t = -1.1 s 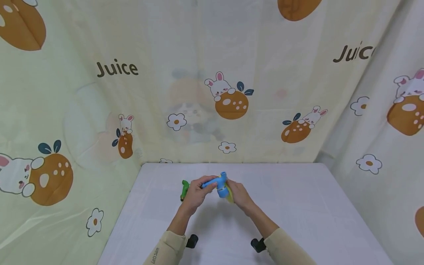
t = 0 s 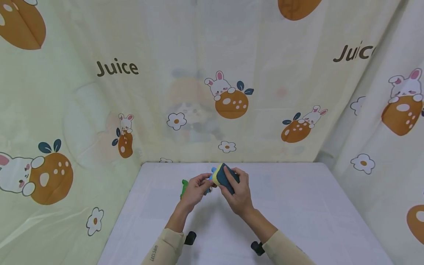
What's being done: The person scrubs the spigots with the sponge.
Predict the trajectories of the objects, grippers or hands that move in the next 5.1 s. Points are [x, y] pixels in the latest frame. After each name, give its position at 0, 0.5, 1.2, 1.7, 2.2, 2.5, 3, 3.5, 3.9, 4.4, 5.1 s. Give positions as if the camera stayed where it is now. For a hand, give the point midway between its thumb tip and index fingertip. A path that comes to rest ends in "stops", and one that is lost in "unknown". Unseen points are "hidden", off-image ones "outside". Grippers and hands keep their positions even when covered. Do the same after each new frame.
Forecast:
blue spigot: [212, 177] [216, 191] [212, 206] [204, 216] stops
brown spigot: [203, 187] [203, 187] [203, 187] [203, 187] [203, 187] [203, 187] [203, 187] [207, 189] [209, 190] [210, 188] [219, 179]
yellow and dark green sponge: [225, 177] [226, 175] [233, 177] [235, 181] [234, 183] [234, 183] [234, 184] [232, 185] [234, 185] [234, 185] [231, 180]
left hand: [221, 177] [227, 185] [220, 206] [209, 213] [207, 213] [207, 199] [213, 187] [216, 187] [216, 188] [220, 186] [227, 170]
right hand: [230, 175] [233, 171] [240, 172] [242, 177] [241, 178] [241, 179] [240, 180] [239, 181] [240, 181] [241, 181] [237, 175]

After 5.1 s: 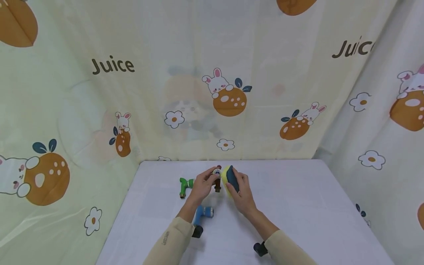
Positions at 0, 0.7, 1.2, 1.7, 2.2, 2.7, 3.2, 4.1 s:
brown spigot: [217, 178] [220, 173] [221, 169] [219, 184] [218, 182] [218, 183] [221, 183] [218, 178]
yellow and dark green sponge: [230, 178] [221, 177] [221, 174] [224, 172] [227, 172] [232, 171] [234, 173] [230, 174]
left hand: [226, 168] [223, 166] [223, 165] [224, 166] [224, 168] [227, 172] [231, 175] [223, 170]
right hand: [236, 174] [228, 178] [226, 175] [228, 172] [231, 170] [235, 169] [239, 168] [236, 170]

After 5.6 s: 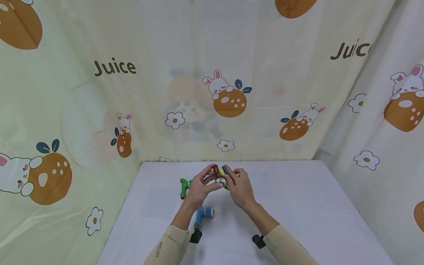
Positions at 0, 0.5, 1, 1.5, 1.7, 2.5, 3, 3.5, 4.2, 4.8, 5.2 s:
yellow and dark green sponge: [226, 174] [227, 176] [228, 179] [232, 174] [229, 175] [224, 174] [225, 172] [228, 171] [231, 170] [236, 170] [237, 172]
left hand: [226, 172] [226, 173] [226, 173] [222, 167] [221, 166] [222, 166] [222, 169] [220, 169] [224, 171] [222, 169] [219, 165]
right hand: [232, 169] [234, 171] [235, 173] [239, 169] [236, 171] [229, 173] [230, 171] [233, 169] [235, 168] [241, 166] [245, 167]

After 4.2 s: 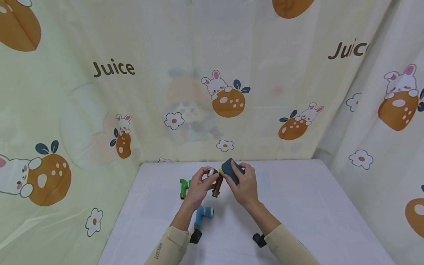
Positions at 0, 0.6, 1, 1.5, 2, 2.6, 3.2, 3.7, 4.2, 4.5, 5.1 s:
yellow and dark green sponge: [231, 170] [235, 169] [237, 172] [223, 176] [223, 176] [224, 175] [226, 173] [226, 173] [226, 173] [229, 173] [235, 169]
right hand: [234, 168] [241, 166] [244, 166] [230, 177] [230, 177] [231, 176] [233, 173] [232, 174] [233, 174] [235, 173] [239, 170]

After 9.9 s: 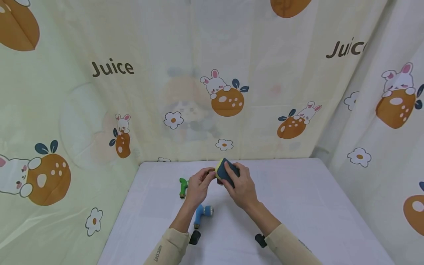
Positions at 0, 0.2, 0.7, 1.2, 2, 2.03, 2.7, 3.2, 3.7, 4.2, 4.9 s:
brown spigot: [218, 179] [219, 180] [220, 179] [221, 177] [216, 171] [215, 171] [218, 166] [217, 171] [214, 172] [214, 172] [215, 180]
yellow and dark green sponge: [226, 171] [227, 172] [230, 170] [235, 168] [231, 173] [232, 173] [234, 170] [231, 170] [228, 172] stops
left hand: [222, 169] [223, 170] [223, 171] [223, 171] [212, 166] [212, 165] [219, 170] [227, 172] [226, 172] [225, 172] [226, 176]
right hand: [230, 171] [231, 171] [233, 169] [238, 166] [238, 169] [238, 170] [241, 167] [239, 167] [235, 170] stops

